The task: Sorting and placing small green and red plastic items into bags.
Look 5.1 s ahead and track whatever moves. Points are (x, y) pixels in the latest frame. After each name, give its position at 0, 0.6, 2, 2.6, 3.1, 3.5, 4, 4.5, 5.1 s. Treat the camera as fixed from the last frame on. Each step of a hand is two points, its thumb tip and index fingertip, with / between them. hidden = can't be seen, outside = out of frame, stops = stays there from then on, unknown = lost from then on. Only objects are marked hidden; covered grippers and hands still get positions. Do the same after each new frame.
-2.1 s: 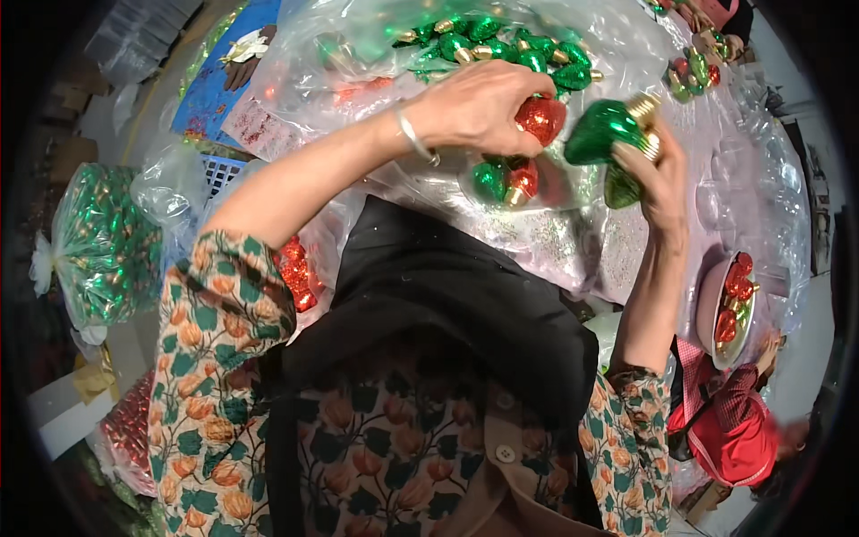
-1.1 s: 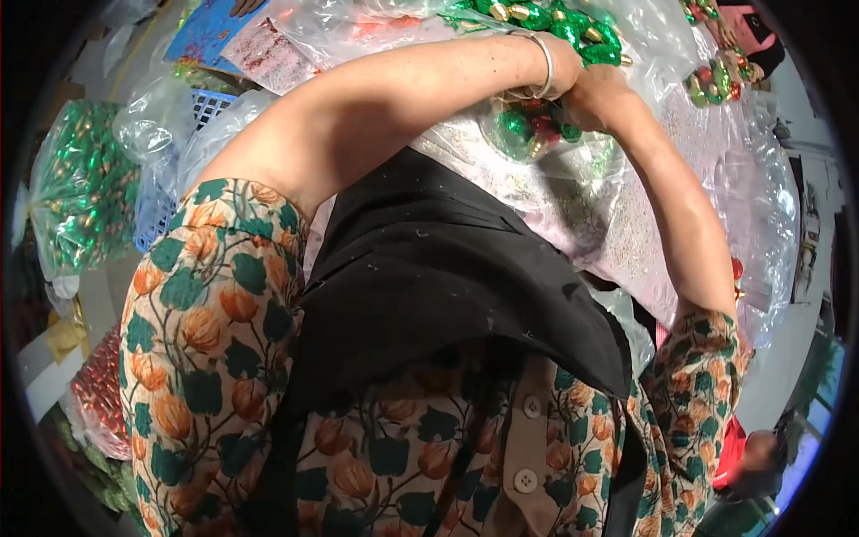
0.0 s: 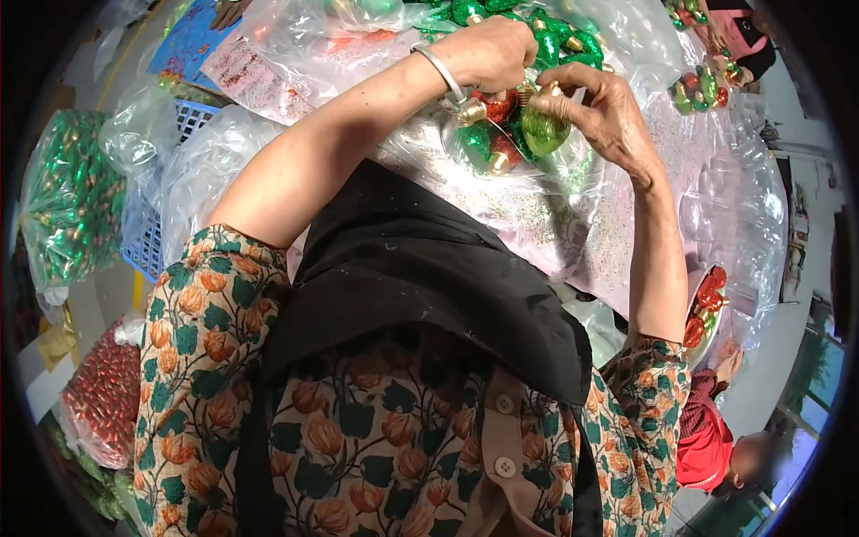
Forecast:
clear plastic tub: (493, 137) (497, 136) (491, 110) (491, 110) (491, 110) (491, 110) (491, 110) (491, 110) (493, 126)
lime glitter bulb ornament: (544, 126) (500, 116) (472, 116) (472, 116) (472, 116) (472, 116) (472, 116) hidden hidden
red bulb ornament: hidden hidden hidden hidden hidden (225, 204) (518, 71) (518, 136) (519, 139)
dark green bulb ornament: hidden hidden hidden (552, 48) (574, 89) (553, 66) (569, 52) (523, 72) (504, 86)
lime glitter bulb ornament: hidden hidden hidden (584, 110) (607, 151) (612, 138) (606, 131) (586, 147) (584, 141)
left hand: (519, 60)/(519, 62) (523, 52)/(525, 56) outside (266, 242)/(257, 238) (295, 244)/(288, 235) (233, 208)/(215, 186) (517, 94)/(505, 52) (515, 170)/(504, 122) (492, 159)/(516, 125)
right hand: (538, 105)/(543, 86) (529, 112)/(533, 114) (561, 359)/(560, 358) (550, 47)/(569, 41) (576, 95)/(586, 68) (556, 72)/(551, 38) (575, 53)/(581, 34) (534, 62)/(537, 35) (519, 96)/(489, 54)

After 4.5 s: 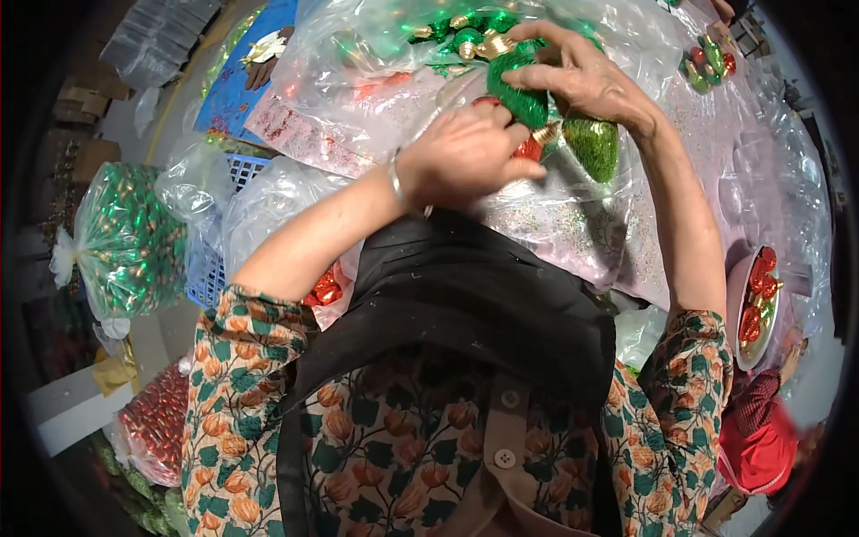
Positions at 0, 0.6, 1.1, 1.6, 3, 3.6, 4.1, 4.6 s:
clear plastic tub: (507, 145) (506, 143) (506, 128) (499, 119) (702, 99) (716, 52) stops
red bulb ornament: (528, 149) (528, 151) (522, 141) (519, 138) (706, 81) hidden hidden hidden
dark green bulb ornament: (518, 87) (503, 104) (493, 97) (493, 97) hidden hidden hidden hidden
lime glitter bulb ornament: (592, 145) (585, 139) (550, 107) (543, 125) (724, 88) hidden hidden hidden
clear plastic tub: hidden hidden hidden hidden hidden (752, 221) (577, 157) (529, 150)
left hand: (530, 182)/(513, 138) (509, 175)/(523, 138) (511, 164)/(524, 129) (518, 160)/(519, 137) (394, 125)/(389, 103) (415, 138)/(405, 129) (289, 230)/(282, 233) (323, 262)/(319, 247)
right hand: (520, 75)/(522, 48) (518, 111)/(480, 79) (483, 45)/(473, 19) (446, 82)/(444, 39) (710, 99)/(716, 98) (765, 209)/(772, 215) (582, 165)/(586, 150) (691, 202)/(696, 194)

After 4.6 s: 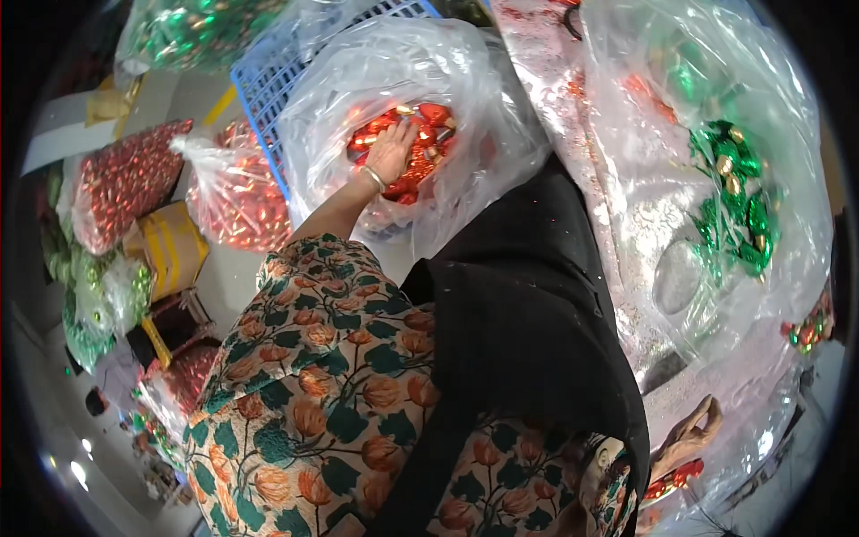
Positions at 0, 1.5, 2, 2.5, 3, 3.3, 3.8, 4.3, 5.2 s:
clear plastic tub: (682, 278) (682, 278) (682, 278) (690, 302) (673, 288) (667, 286) (663, 287) (660, 293) (666, 306)
red bulb ornament: hidden hidden (713, 190) (695, 291) (689, 292) (691, 297) hidden hidden hidden
dark green bulb ornament: hidden (754, 173) (777, 199) (721, 331) (686, 338) (686, 338) (660, 304) (652, 301) (669, 335)
lime glitter bulb ornament: hidden (734, 380) (686, 300) stops
left hand: (404, 152)/(412, 135) (727, 178)/(744, 179) (754, 205)/(762, 166) (712, 317)/(727, 289) (684, 279)/(691, 275) (681, 295)/(688, 293) (680, 292)/(685, 286) (674, 295)/(679, 300) (671, 287)/(677, 304)
right hand: (708, 402)/(714, 399) (723, 385)/(751, 379) (701, 335)/(708, 328) (708, 358)/(704, 353) (703, 358)/(701, 357) (694, 323)/(695, 317) (652, 319)/(662, 309) (648, 309)/(656, 301) (656, 286)/(669, 290)

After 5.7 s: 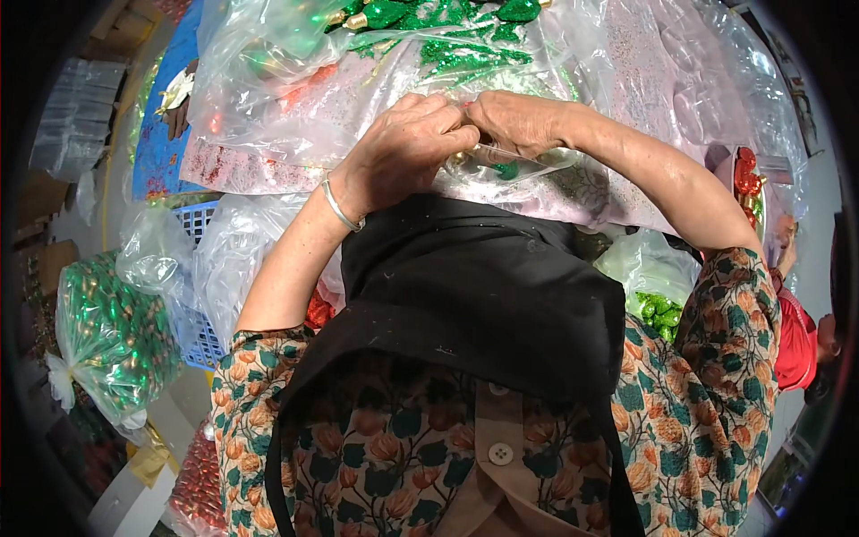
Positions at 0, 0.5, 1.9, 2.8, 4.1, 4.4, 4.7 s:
clear plastic tub: (489, 148) (491, 156) (459, 132) stops
plastic bag of lime ornaments: (650, 293) (650, 293) (650, 293) (650, 293) (731, 343) (753, 364) (777, 368)
left hand: (446, 149)/(467, 142) (464, 166)/(478, 163) (389, 144)/(418, 123) (269, 150)/(272, 131) (601, 298)/(610, 293) (600, 302)/(614, 306) (615, 307)/(634, 311)
right hand: (480, 156)/(483, 139) (531, 170)/(521, 172) (563, 102)/(567, 97) (615, 336)/(610, 336) (695, 381)/(689, 380) (724, 341)/(711, 342) (743, 367)/(740, 359)

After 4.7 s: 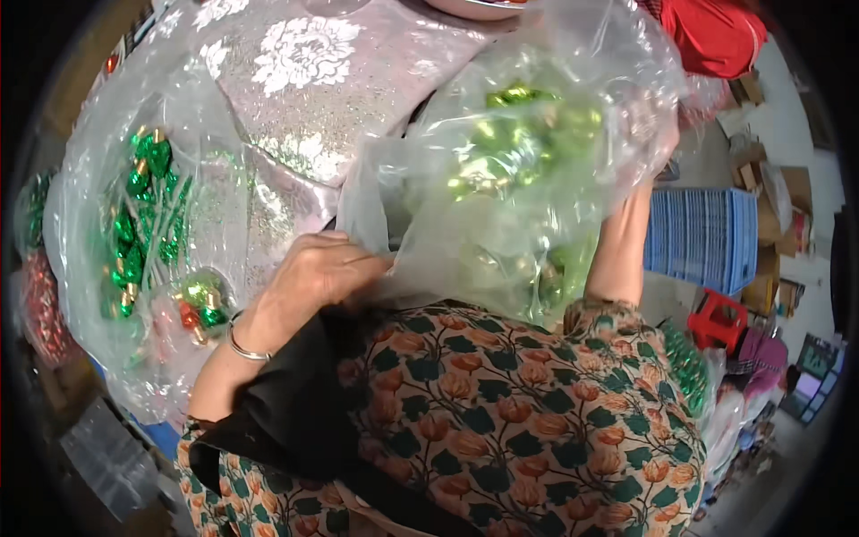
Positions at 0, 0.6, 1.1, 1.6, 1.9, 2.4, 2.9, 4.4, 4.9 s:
plastic bag of lime ornaments: (517, 168) (527, 235) (521, 199) (517, 187) (516, 169) (367, 195) stops
red bulb ornament: hidden hidden hidden hidden hidden hidden hidden (293, 411) (131, 356)
dark green bulb ornament: hidden hidden hidden hidden hidden hidden hidden (203, 178) (103, 283)
lime glitter bulb ornament: hidden hidden hidden hidden hidden hidden hidden (233, 140) (156, 254)
left hand: (369, 284)/(391, 261) (510, 320)/(537, 298) (436, 247)/(423, 236) (394, 200)/(403, 169) (429, 171)/(427, 123) (413, 217)/(412, 190) (425, 209)/(431, 201) (295, 404)/(283, 403) (143, 355)/(120, 350)
right hand: (665, 95)/(649, 93) (700, 172)/(717, 160) (608, 284)/(622, 262) (575, 82)/(602, 56) (568, 65)/(590, 51) (513, 112)/(522, 98) (479, 184)/(483, 179) (214, 167)/(212, 145) (110, 247)/(108, 233)

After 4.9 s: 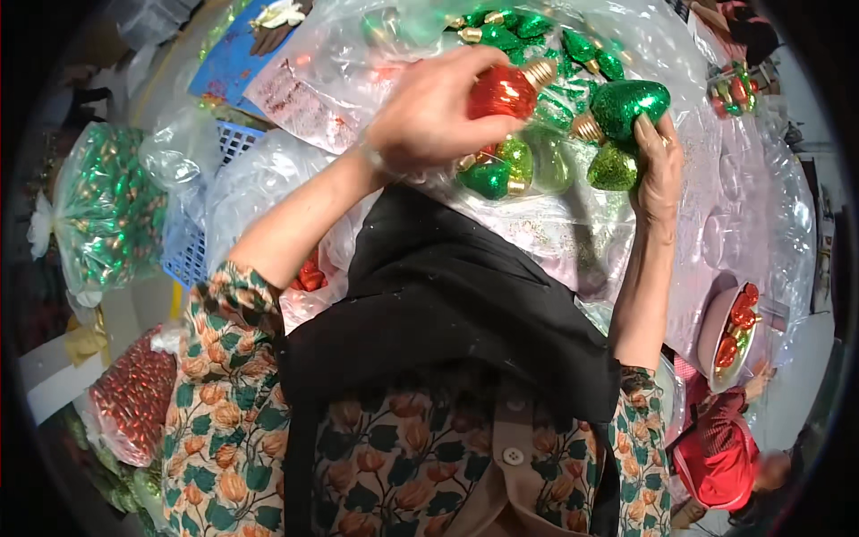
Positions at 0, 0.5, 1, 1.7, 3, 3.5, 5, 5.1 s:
clear plastic tub: (502, 164) (502, 164) (505, 180) (532, 176) (509, 181) (496, 185) (482, 144) (482, 144)
red bulb ornament: (503, 93) (486, 160) (510, 195) (527, 192) (515, 202) stops
dark green bulb ornament: (627, 109) (554, 110) (526, 115) (530, 152) (507, 146) stops
lime glitter bulb ornament: (613, 168) (583, 164) (602, 153) (626, 139) (540, 150) (476, 159) (462, 120) (462, 120)
lime glitter bulb ornament: hidden hidden hidden hidden hidden hidden (644, 169) (589, 71)
left hand: (515, 125)/(504, 68) (508, 167)/(509, 139) (531, 204)/(519, 197) (505, 207)/(508, 191) (485, 220)/(507, 191) (458, 224)/(484, 207) (285, 252)/(281, 247) (300, 260)/(290, 255)
right hand: (641, 118)/(630, 92) (567, 119)/(567, 96) (538, 139)/(559, 128) (549, 162)/(549, 149) (562, 90)/(552, 95) (502, 164)/(485, 134) (628, 162)/(642, 162) (574, 77)/(574, 54)

